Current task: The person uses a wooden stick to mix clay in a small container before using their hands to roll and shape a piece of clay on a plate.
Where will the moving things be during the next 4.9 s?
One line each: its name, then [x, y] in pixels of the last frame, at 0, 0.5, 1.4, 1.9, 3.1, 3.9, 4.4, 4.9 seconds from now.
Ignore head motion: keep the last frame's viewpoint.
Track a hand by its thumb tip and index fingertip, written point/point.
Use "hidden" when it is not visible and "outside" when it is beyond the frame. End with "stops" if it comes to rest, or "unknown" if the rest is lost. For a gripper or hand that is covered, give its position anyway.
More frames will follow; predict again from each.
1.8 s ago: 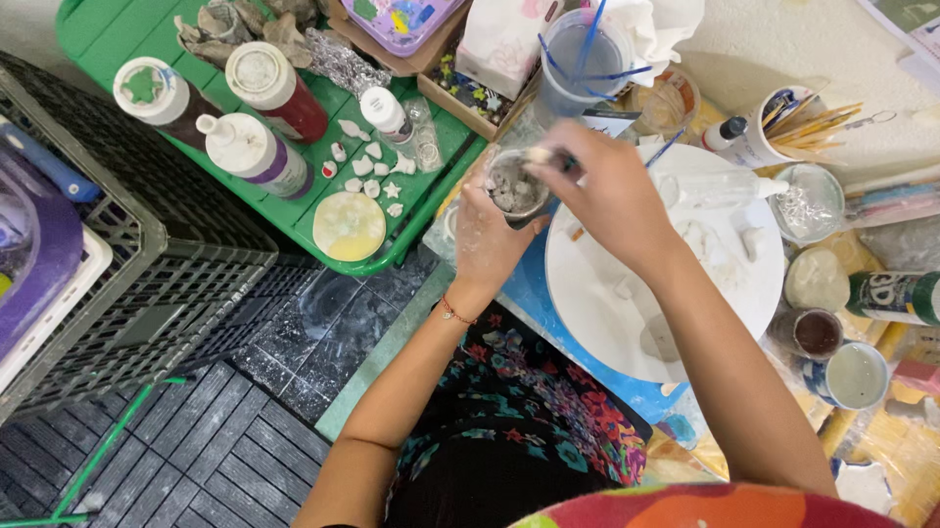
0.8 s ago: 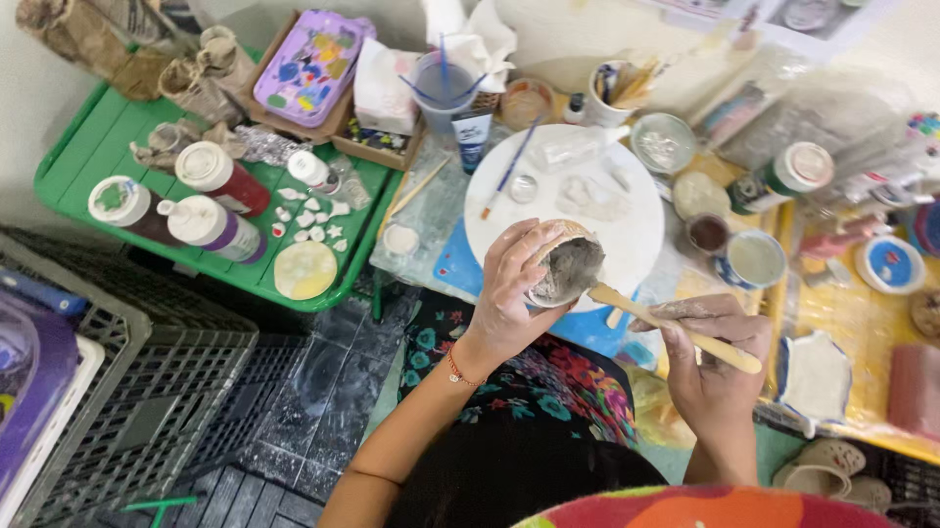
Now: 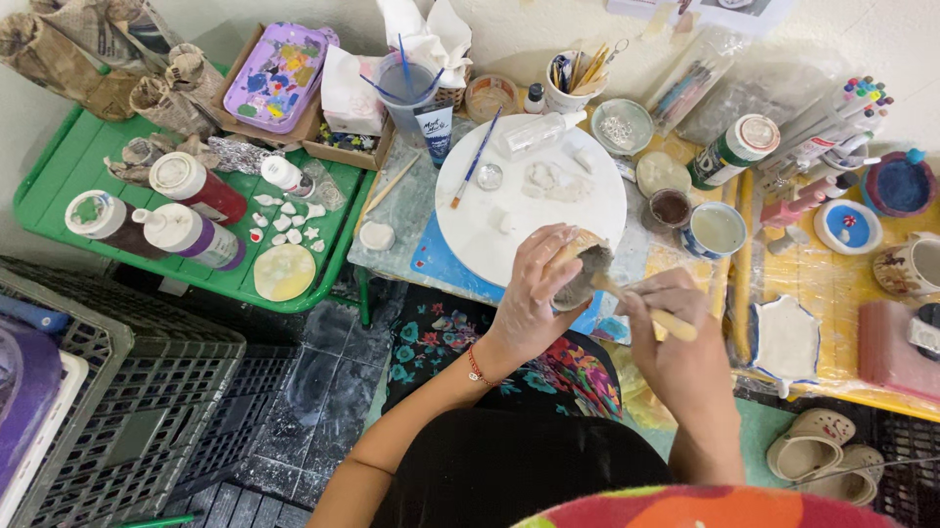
small round clay container: [579, 273] [606, 299] [591, 297] [601, 290] [497, 206] [508, 192] [517, 171] [517, 171]
wooden mixing stick: [646, 308] [649, 311] [643, 307] [594, 359] [604, 273] [646, 261] [634, 265] [562, 266]
lump of soft grey clay: [576, 282] [581, 289] [567, 288] [572, 292] [570, 199] [611, 188] [598, 192] [537, 210]
left hand: [590, 297]/[578, 260] [610, 311]/[575, 253] [603, 313]/[562, 241] [604, 314]/[567, 247] [540, 234]/[470, 178] [535, 223]/[485, 167] [559, 233]/[514, 163] [484, 173]/[548, 156]
right hand: [627, 298]/[627, 307] [658, 306]/[666, 301] [660, 291]/[666, 296] [568, 344]/[587, 343] [598, 277]/[590, 260] [641, 265]/[637, 252] [636, 274]/[623, 251] [551, 285]/[550, 274]

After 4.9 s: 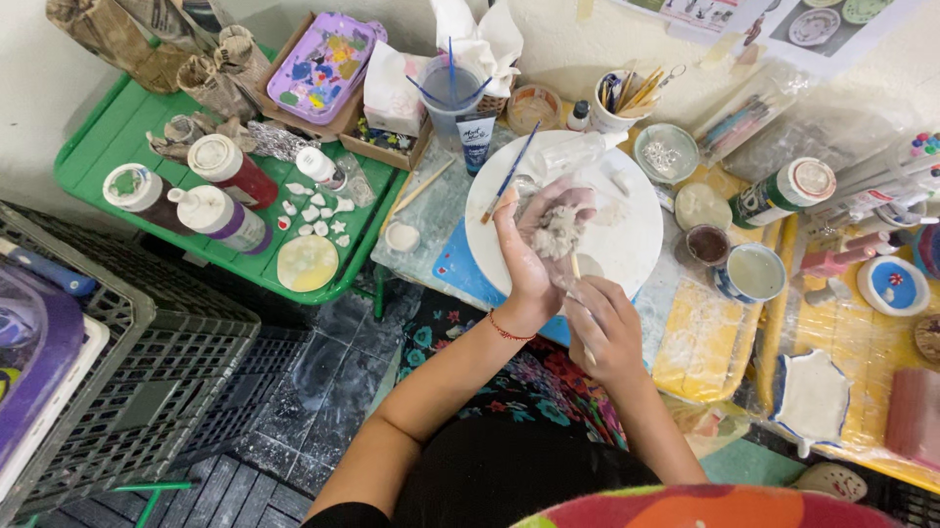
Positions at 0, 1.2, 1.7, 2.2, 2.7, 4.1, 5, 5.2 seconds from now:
wooden mixing stick: [580, 290] [608, 272] [587, 278] [579, 292] [647, 233] [660, 247] stops
lump of soft grey clay: [557, 233] [567, 225] [558, 228] [537, 231] [524, 225] [577, 272] [597, 287] [590, 282]
left hand: [505, 195]/[569, 180] [491, 181]/[576, 166] [535, 170]/[560, 236] [520, 176]/[529, 239] [492, 157]/[503, 229] [542, 215]/[593, 209] [626, 254]/[614, 154] [577, 230]/[614, 161]
right hand: [568, 309]/[569, 298] [597, 299]/[601, 277] [579, 306]/[584, 281] [575, 335]/[571, 303] [639, 255]/[644, 238] [580, 282]/[581, 256] [599, 280]/[588, 257] [595, 280]/[601, 248]

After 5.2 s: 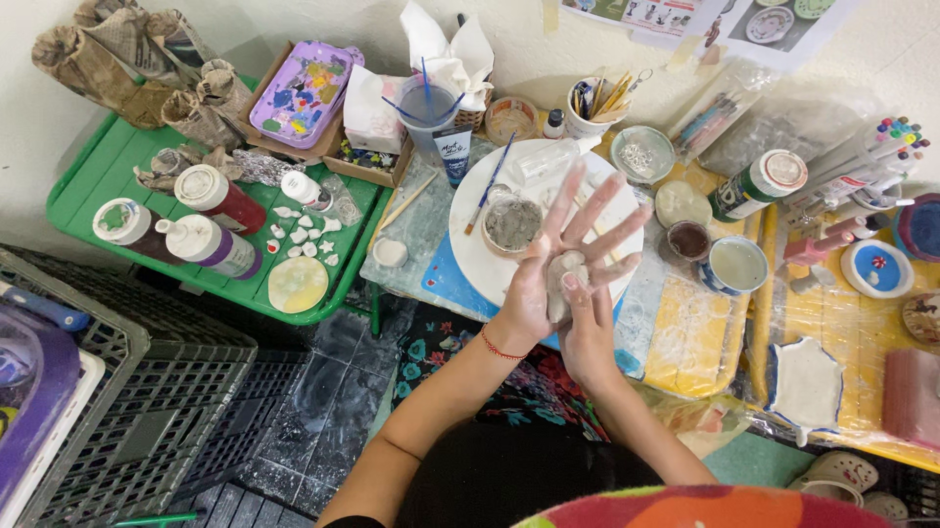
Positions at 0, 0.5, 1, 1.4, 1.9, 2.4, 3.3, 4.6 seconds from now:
lump of soft grey clay: [566, 283] [558, 295] [545, 284] [544, 279] [547, 286] [537, 283] [560, 285] [555, 301]
left hand: [543, 233]/[576, 164] [509, 236]/[571, 212] [510, 221]/[568, 210] [497, 213]/[565, 190] [502, 226]/[557, 217] [491, 223]/[553, 187] [519, 211]/[551, 210] [507, 222]/[597, 221]
right hand: [573, 281]/[578, 249] [560, 293]/[565, 269] [570, 273]/[548, 257] [550, 274]/[545, 253] [579, 285]/[557, 258] [562, 272]/[548, 257] [523, 319]/[628, 222] [556, 298]/[554, 272]

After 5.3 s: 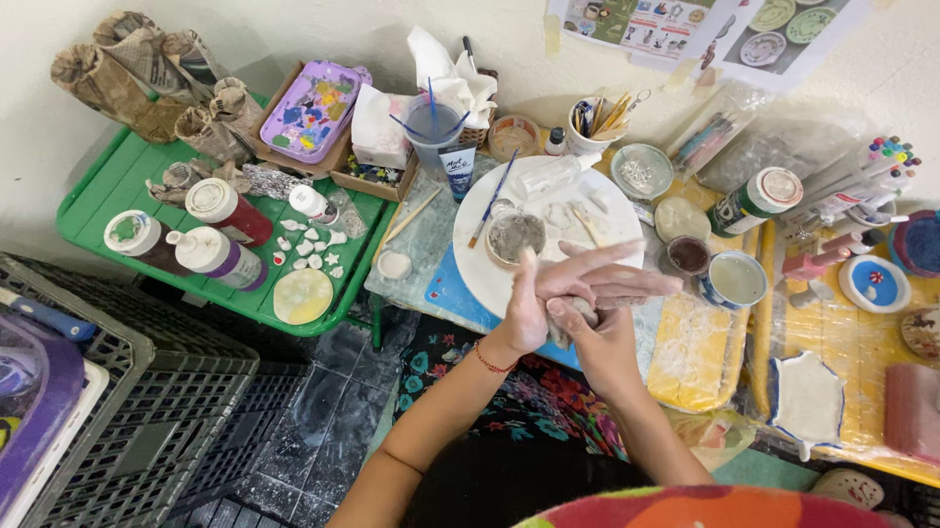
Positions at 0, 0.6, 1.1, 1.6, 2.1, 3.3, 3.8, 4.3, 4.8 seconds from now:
lump of soft grey clay: [570, 315] [574, 313] [570, 313] [571, 309] [588, 286] [577, 290] [576, 269] [589, 285] [561, 273]
left hand: [522, 245]/[633, 249] [554, 229]/[611, 213] [555, 233]/[604, 210] [536, 237]/[606, 209] [570, 214]/[606, 203] [562, 237]/[631, 267] [542, 213]/[611, 220] [568, 218]/[623, 229] [543, 206]/[576, 207]
right hand: [558, 309]/[566, 277] [609, 295]/[564, 264] [593, 344]/[579, 267] [572, 311]/[574, 280] [582, 309]/[595, 254] [592, 287]/[599, 249] [569, 265]/[580, 240] [597, 296]/[605, 247] [588, 281]/[565, 242]

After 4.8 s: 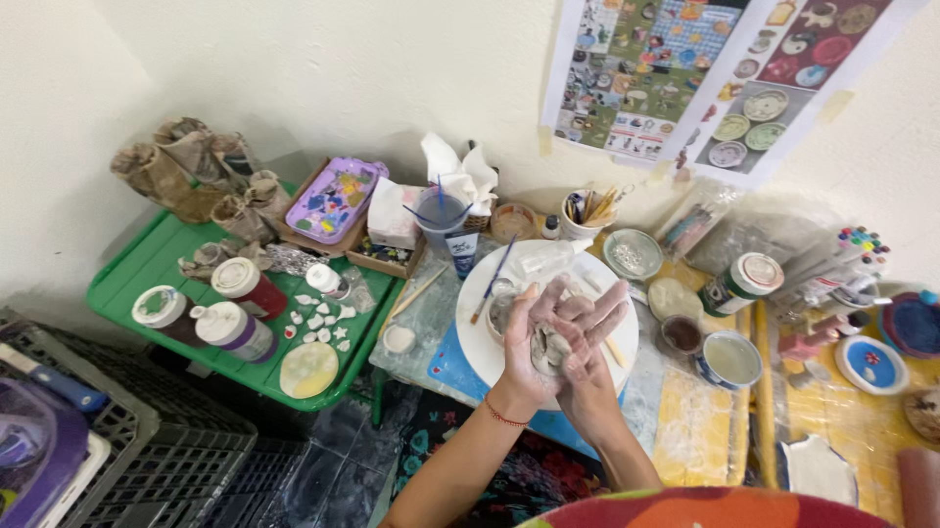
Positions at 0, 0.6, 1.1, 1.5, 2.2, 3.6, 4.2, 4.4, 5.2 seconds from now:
lump of soft grey clay: [549, 349] [558, 365] [560, 352] [556, 356] [565, 366] [564, 365] [565, 373] stops
left hand: [530, 288]/[558, 289] [535, 302]/[584, 302] [515, 290]/[577, 252] [516, 292]/[569, 252] [536, 307]/[597, 277] [545, 306]/[598, 284] [541, 307]/[543, 361] [547, 307]/[536, 365] [542, 326]/[578, 348]
right hand: [575, 356]/[554, 320] [565, 364]/[570, 328] [568, 348]/[599, 308] [565, 357]/[573, 348] [580, 373]/[578, 353] [574, 364]/[574, 345] [590, 406]/[612, 324] [583, 403]/[582, 337] [579, 388]/[602, 327]

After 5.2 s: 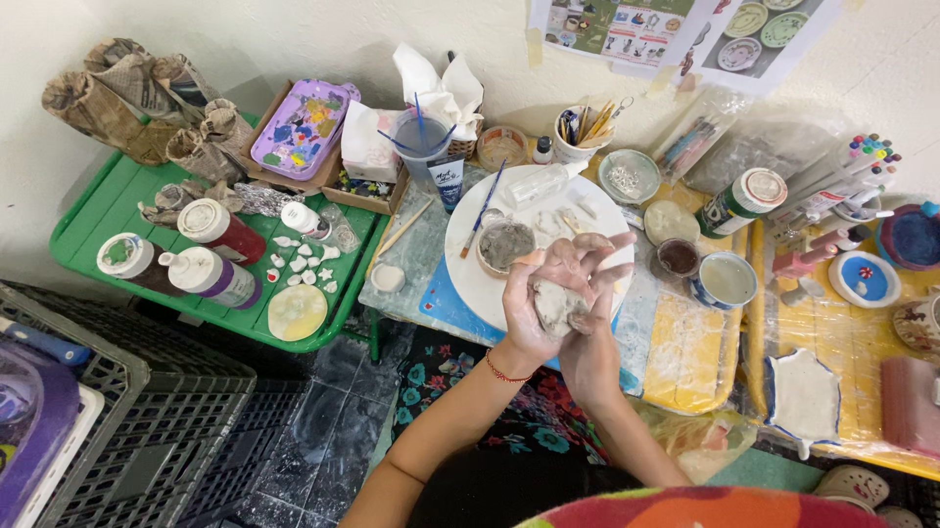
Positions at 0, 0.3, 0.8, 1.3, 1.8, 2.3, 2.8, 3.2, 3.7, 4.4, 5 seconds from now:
lump of soft grey clay: [557, 305] [541, 292] [563, 304] [556, 298] [544, 311] [555, 302] [561, 291] [571, 309] [562, 300] stops
left hand: [534, 253]/[574, 275] [507, 228]/[544, 207] [551, 252]/[601, 245] [529, 242]/[598, 208] [524, 252]/[608, 236] [520, 252]/[610, 234] [536, 235]/[583, 235] [545, 267]/[613, 252] [543, 260]/[612, 260] [540, 262]/[627, 240] [512, 247]/[608, 232]
right hand: [574, 316]/[600, 250] [592, 317]/[616, 257] [573, 318]/[566, 282] [563, 304]/[560, 274] [569, 323]/[561, 278] [570, 305]/[570, 277] [559, 307]/[587, 263] [569, 326]/[609, 286] [581, 321]/[605, 259] [610, 320]/[582, 258] [565, 309]/[593, 273]

